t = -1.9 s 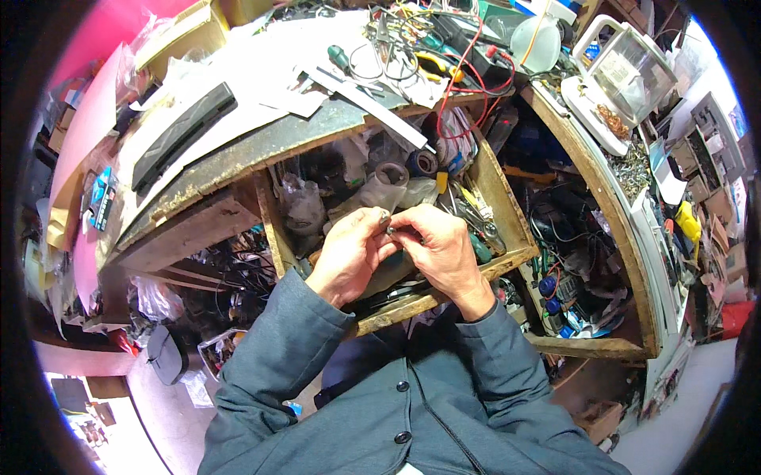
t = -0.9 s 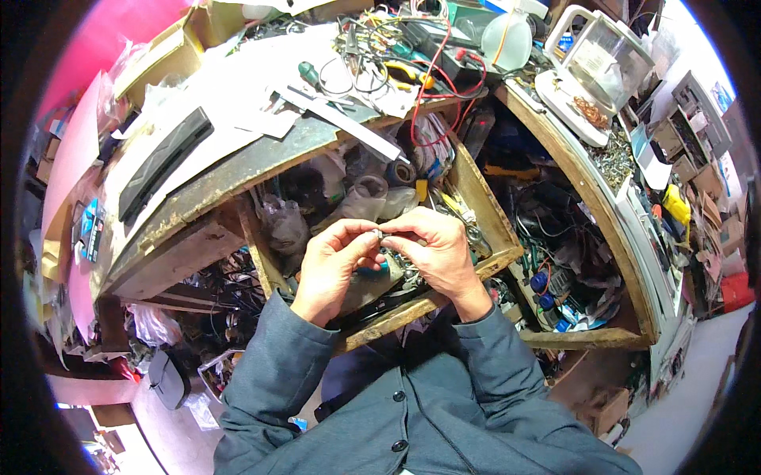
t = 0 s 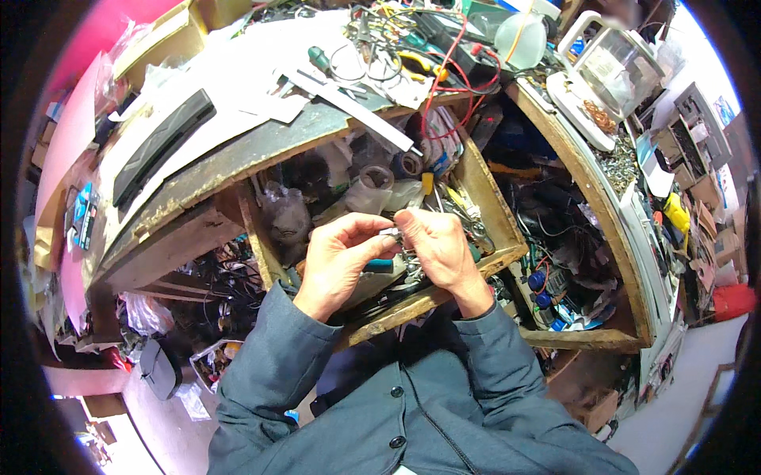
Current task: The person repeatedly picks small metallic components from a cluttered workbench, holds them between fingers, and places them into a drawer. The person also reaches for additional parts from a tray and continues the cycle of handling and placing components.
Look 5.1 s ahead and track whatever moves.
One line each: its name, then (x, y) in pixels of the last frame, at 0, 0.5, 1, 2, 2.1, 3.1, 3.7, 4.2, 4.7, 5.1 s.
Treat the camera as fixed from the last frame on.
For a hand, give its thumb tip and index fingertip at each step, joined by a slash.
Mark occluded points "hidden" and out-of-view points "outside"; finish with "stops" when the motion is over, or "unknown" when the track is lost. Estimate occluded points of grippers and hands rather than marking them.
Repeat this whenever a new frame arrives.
small silver metal clip: (391, 232) (387, 231) (368, 226) (367, 225) (368, 225) (384, 231) stops
left hand: (389, 240)/(391, 226) (386, 239)/(386, 226) (366, 234)/(367, 219) (364, 230)/(365, 216) (364, 229)/(365, 215) (383, 241)/(382, 221) (383, 237)/(383, 225) stops
right hand: (398, 216)/(407, 238) (393, 222)/(405, 236) (389, 214)/(392, 223) (386, 219)/(393, 225) (388, 220)/(395, 225) (394, 220)/(403, 233) stops

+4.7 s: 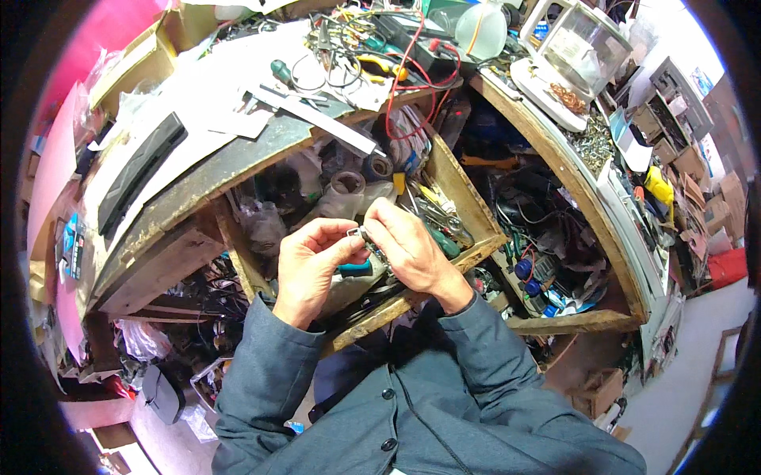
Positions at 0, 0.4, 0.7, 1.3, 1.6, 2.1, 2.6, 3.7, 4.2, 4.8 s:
small silver metal clip: (356, 233) (355, 231) (355, 233) (357, 233) (355, 231) (359, 233) (510, 233) hidden hidden hidden
left hand: (356, 238)/(355, 227) (356, 236)/(355, 227) (357, 241)/(356, 228) (357, 240)/(357, 226) (357, 241)/(355, 224) (360, 242)/(354, 213) (400, 310)/(393, 288) (410, 307)/(393, 301) (411, 305)/(392, 299) (438, 308)/(434, 289)
right hand: (368, 224)/(374, 227) (370, 222)/(375, 230) (369, 225)/(376, 231) (371, 225)/(375, 233) (365, 222)/(371, 232) (367, 222)/(368, 232) (514, 235)/(514, 234) (515, 250)/(516, 244) (503, 257)/(503, 247) (444, 321)/(448, 321)

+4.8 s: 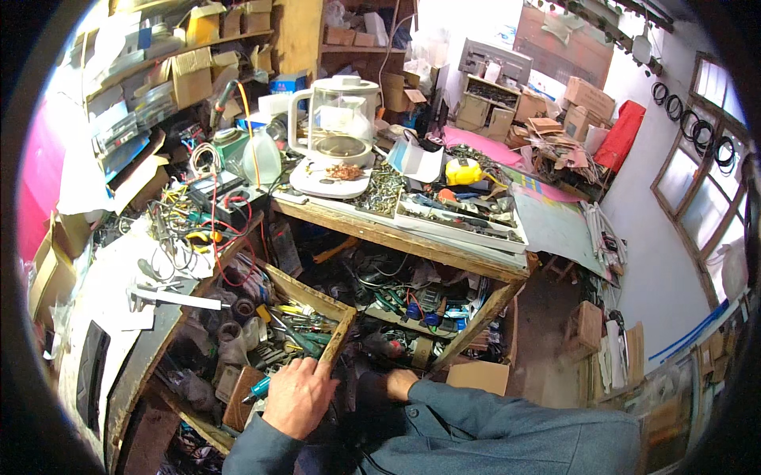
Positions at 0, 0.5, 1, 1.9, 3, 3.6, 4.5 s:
left hand: (337, 386)/(325, 375) (377, 372)/(375, 363) (374, 332)/(368, 325) (382, 320)/(367, 319) (374, 316)/(366, 317) (372, 313)/(366, 318) (374, 306)/(366, 310)
right hand: (384, 389)/(388, 387) (372, 398)/(373, 394) (397, 396)/(396, 391) (428, 321)/(424, 306) (485, 163)/(489, 162) (487, 163)/(487, 161) (474, 153)/(470, 146)

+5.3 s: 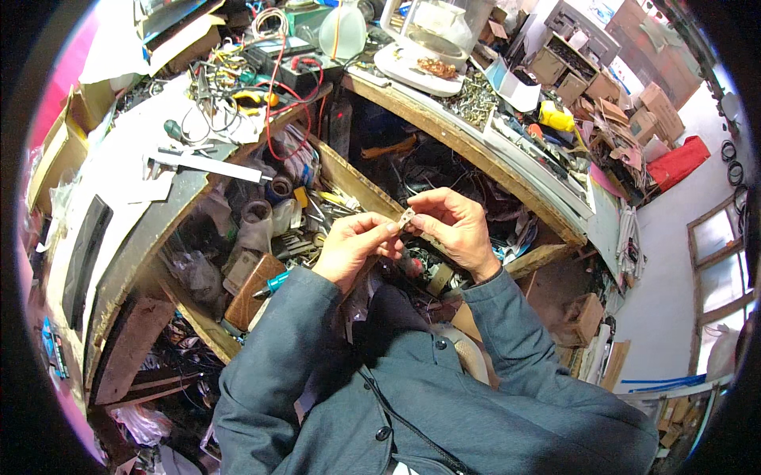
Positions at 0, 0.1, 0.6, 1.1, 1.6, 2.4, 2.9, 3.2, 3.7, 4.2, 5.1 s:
small flat metal plate with holes: (405, 218) (405, 217) (400, 220) (396, 219) (331, 204) (329, 209) (332, 210) (329, 210) (329, 211) (327, 214) (322, 210)
left hand: (391, 224)/(397, 229) (393, 225)/(398, 230) (393, 224)/(401, 228) (391, 223)/(398, 228) (317, 205)/(330, 207) (323, 224)/(324, 216) (319, 219)/(324, 213) (317, 219)/(322, 212) (317, 220)/(323, 214) (311, 216)/(313, 210) (312, 217)/(312, 205)
right hand: (414, 220)/(410, 206) (414, 219)/(408, 204) (404, 226)/(401, 214) (404, 222)/(401, 209) (344, 200)/(338, 186) (337, 209)/(332, 193) stops

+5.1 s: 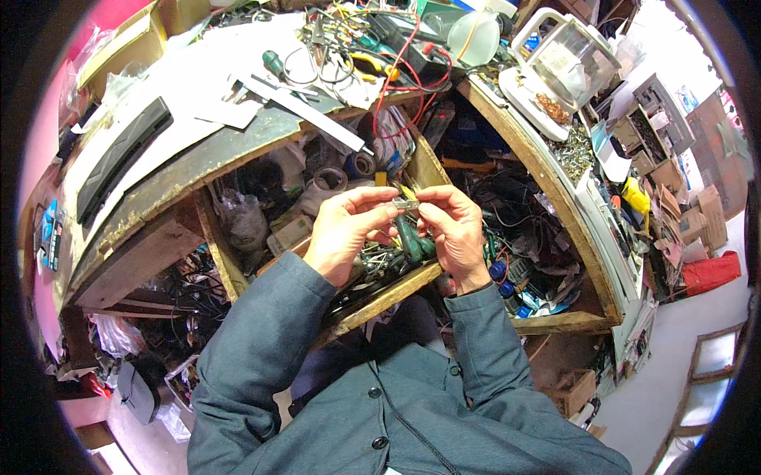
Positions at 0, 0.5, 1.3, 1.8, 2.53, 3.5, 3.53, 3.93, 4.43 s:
small flat metal plate with holes: (405, 204) (402, 208) (434, 183) (420, 204) hidden (385, 229) (385, 229) (378, 228) (369, 227)
left hand: (395, 207)/(395, 195) (391, 207)/(392, 199) (319, 149)/(333, 167) (328, 153)/(339, 169) (346, 162)/(351, 180) (373, 229)/(368, 226) (373, 231)/(368, 229) (367, 223)/(362, 226) (360, 217)/(353, 219)
right hand: (424, 205)/(419, 196) (416, 208)/(412, 198) (434, 187)/(434, 179) (426, 211)/(424, 199) (403, 254)/(399, 245) (397, 235)/(392, 226) (396, 233)/(392, 225) (396, 231)/(395, 226) (394, 258)/(397, 251)

